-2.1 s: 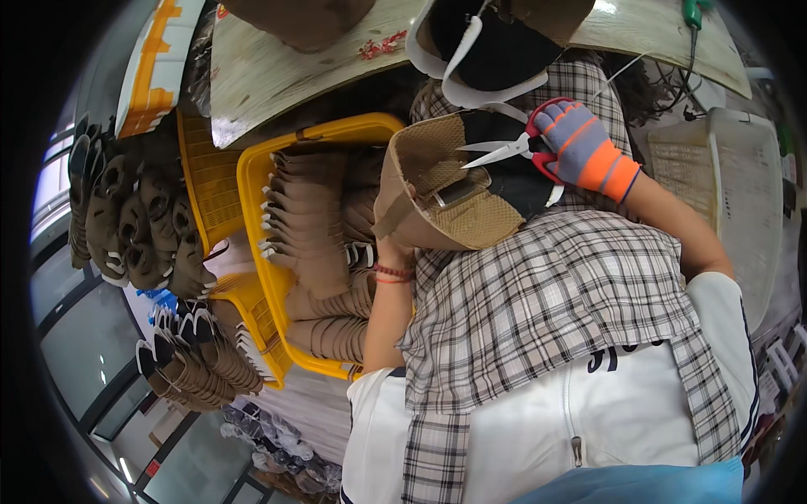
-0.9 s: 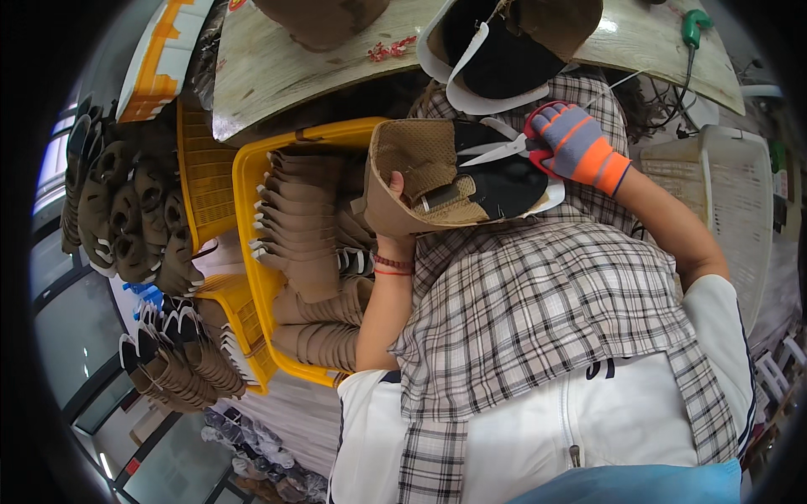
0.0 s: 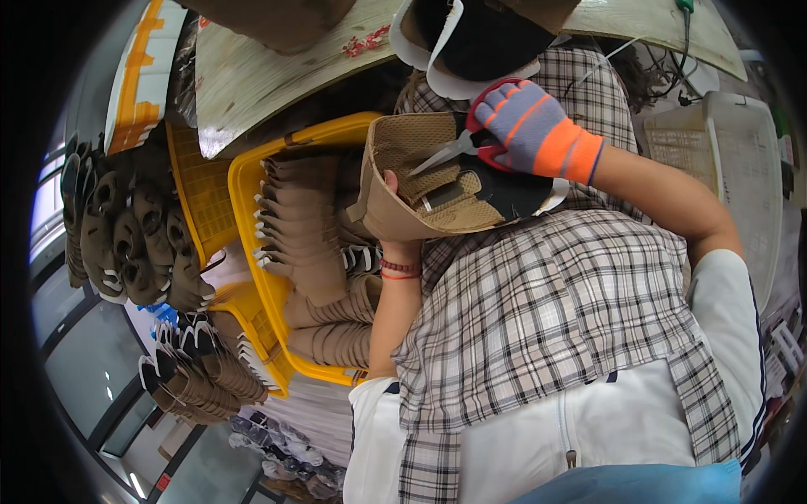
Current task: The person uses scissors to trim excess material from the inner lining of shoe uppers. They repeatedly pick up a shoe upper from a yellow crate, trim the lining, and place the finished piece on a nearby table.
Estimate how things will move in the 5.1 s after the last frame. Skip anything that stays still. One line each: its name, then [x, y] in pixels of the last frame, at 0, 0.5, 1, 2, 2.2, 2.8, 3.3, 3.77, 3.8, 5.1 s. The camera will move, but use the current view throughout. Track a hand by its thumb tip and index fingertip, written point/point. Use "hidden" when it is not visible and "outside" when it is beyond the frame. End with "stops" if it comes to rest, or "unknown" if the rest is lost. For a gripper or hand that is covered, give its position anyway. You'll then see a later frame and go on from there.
red-handled scissors: [463, 144] [483, 170] [461, 193] [497, 188] [506, 181] [468, 188] [471, 195] [470, 175] [466, 174] [505, 158]
brown shoe upper with black toe lining: [448, 176] [434, 185] [431, 201] [443, 192] [442, 194] [436, 194] [439, 192] [443, 187] [443, 187] [444, 180]
left hand: [388, 175]/[389, 152] [387, 215]/[389, 208] [414, 241]/[416, 227] [418, 238]/[418, 222] [417, 240]/[415, 223] [420, 239]/[419, 217] [421, 238]/[422, 217] [373, 205]/[379, 193] [371, 204]/[376, 192] [391, 170]/[382, 146]
right hand: [490, 140]/[486, 117] [503, 173]/[499, 149] [497, 193]/[487, 167] [532, 187]/[515, 165] [534, 182]/[524, 162] [499, 193]/[492, 161] [490, 230]/[504, 184] [500, 182]/[523, 189] [495, 182]/[520, 190] [510, 151]/[541, 191]

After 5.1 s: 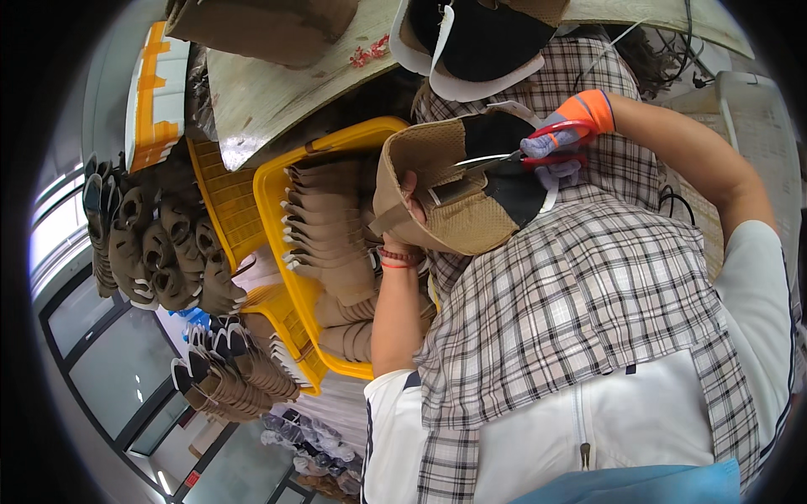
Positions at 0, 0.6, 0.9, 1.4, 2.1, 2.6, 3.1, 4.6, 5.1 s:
red-handled scissors: [517, 155] [490, 160] [508, 145] [510, 122] [491, 130] [493, 146] [566, 49] [477, 195] [464, 205]
brown shoe upper with black toe lining: [460, 180] [462, 181] [455, 169] [452, 163] [111, 151] [207, 19] outside hidden hidden
brown shoe upper with black toe lining: [485, 40] [485, 40] [485, 40] [485, 40] [485, 40] [485, 40] [485, 40] [448, 198] [439, 204]
right hand: [520, 148]/[556, 186] [503, 170]/[544, 174] [535, 162]/[530, 131] [528, 129]/[522, 108] [518, 138]/[515, 122] [512, 152]/[509, 133] [553, 66]/[570, 55] [503, 187]/[493, 168] [497, 198]/[491, 181]

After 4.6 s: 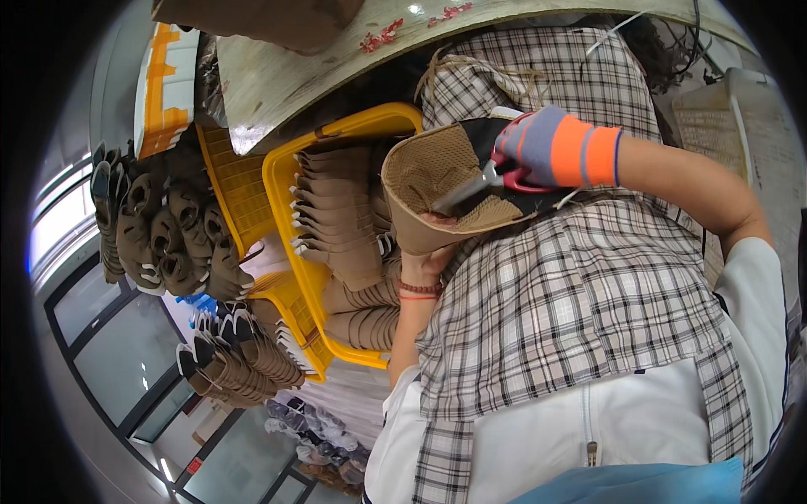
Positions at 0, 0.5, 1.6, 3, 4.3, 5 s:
red-handled scissors: [489, 176] [476, 186] [492, 163] [516, 127] [523, 156] [521, 155]
left hand: [428, 219]/[433, 217] [445, 222]/[439, 226] [452, 223]/[457, 235] [418, 202]/[416, 194] [442, 224]/[437, 206] [453, 226]/[452, 206]
right hand: [516, 168]/[506, 150] [510, 180]/[503, 163] [522, 163]/[507, 131] [541, 136]/[531, 116] [545, 161]/[538, 139] [544, 162]/[535, 131]

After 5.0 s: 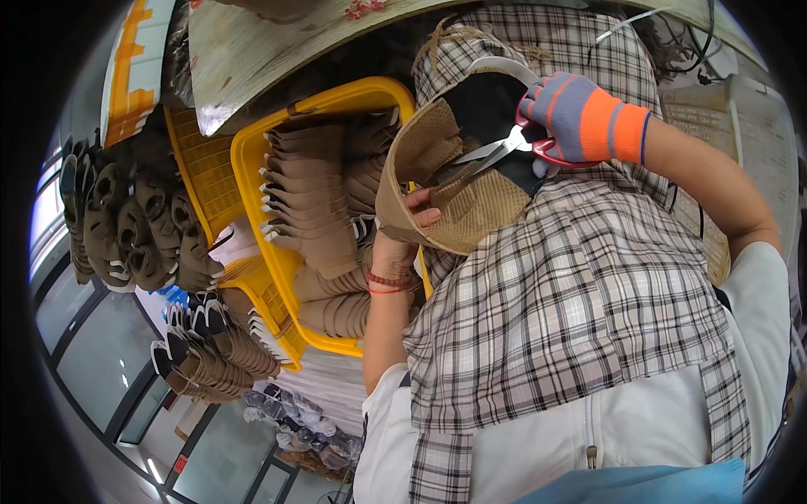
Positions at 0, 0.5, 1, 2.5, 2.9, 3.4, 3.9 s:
red-handled scissors: [514, 140] [513, 146] [482, 159] [467, 146] [521, 142] [504, 116] [543, 132]
brown shoe upper with black toe lining: [456, 164] [457, 163] [451, 162] [454, 157] [454, 154] [453, 149] [428, 171]
left hand: [437, 214]/[435, 191] [437, 213]/[436, 191] [435, 211]/[437, 187] [381, 159]/[392, 161] [395, 152]/[390, 128] [388, 141]/[387, 120] [387, 170]/[383, 142]
right hand: [539, 149]/[531, 116] [543, 156]/[547, 127] [506, 180]/[511, 139] [495, 158]/[529, 162] [529, 155]/[564, 168] [510, 108]/[555, 135] [565, 154]/[566, 142]

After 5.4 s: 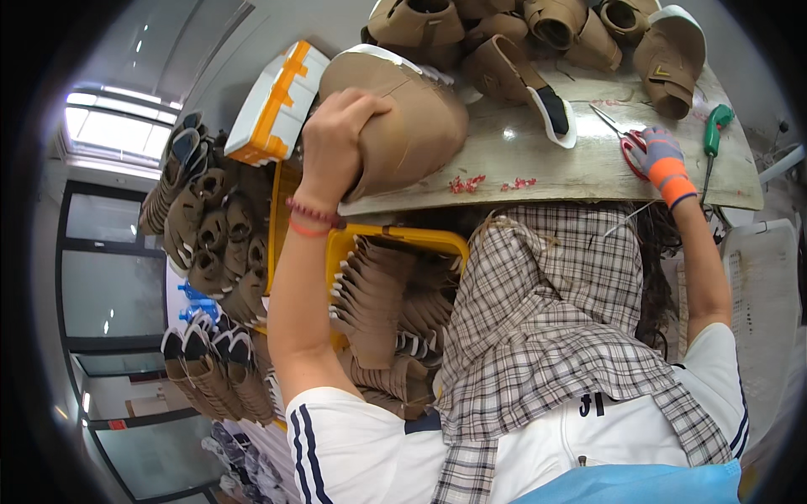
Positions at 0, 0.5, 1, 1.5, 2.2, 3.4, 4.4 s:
red-handled scissors: [623, 136] [625, 141] [625, 141] [625, 141] [625, 141] [558, 174] [537, 265]
brown shoe upper with black toe lining: [388, 126] [338, 241] [334, 337] [403, 371] [394, 368] hidden hidden
stack of nested brown shoe uppers: [410, 116] [368, 178] [354, 272] [401, 319] [403, 306] stops
brown shoe upper with black toe lining: [520, 86] [520, 86] [520, 86] [520, 86] [520, 86] [514, 209] [494, 284]
left hand: [369, 116]/[383, 109] [330, 255]/[323, 222] [345, 337]/[323, 324] [426, 399]/[416, 375] [398, 336]/[403, 323] [532, 270]/[507, 241] [464, 296]/[464, 284]
right hand: [630, 149]/[639, 137] [407, 115]/[420, 111] [370, 230]/[390, 211] [447, 308]/[443, 290] [508, 221]/[506, 208] [549, 193]/[552, 179] [557, 268]/[550, 250]

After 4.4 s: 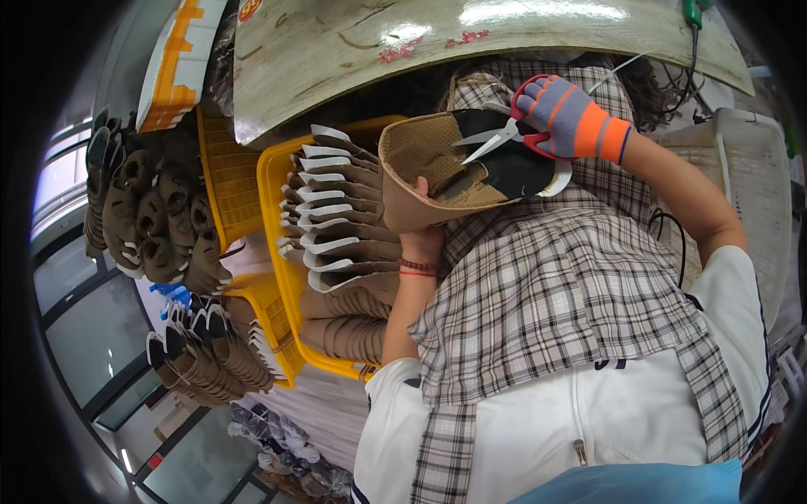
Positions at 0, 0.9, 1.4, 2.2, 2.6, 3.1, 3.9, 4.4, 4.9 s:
red-handled scissors: [509, 131] [502, 138] [480, 135] [488, 123] [514, 180] [504, 172] [502, 177] [488, 181] [495, 163]
brown shoe upper with black toe lining: [460, 166] [462, 167] [467, 173] [454, 169] [456, 183] [460, 183] [463, 185] [462, 188] [465, 179]
left hand: [425, 183]/[423, 170] [417, 184]/[426, 174] [407, 179]/[419, 165] [395, 173]/[416, 154] [431, 219]/[422, 202] [439, 220]/[445, 206] [441, 222]/[446, 204] [439, 221]/[445, 202] [407, 178]/[415, 159]
right hand: [535, 133]/[522, 111] [528, 139]/[517, 119] [504, 137]/[490, 112] [510, 135]/[504, 114] [533, 186]/[529, 166] [528, 171]/[519, 151] [528, 184]/[527, 155] [517, 194]/[524, 170] [505, 174]/[546, 184]

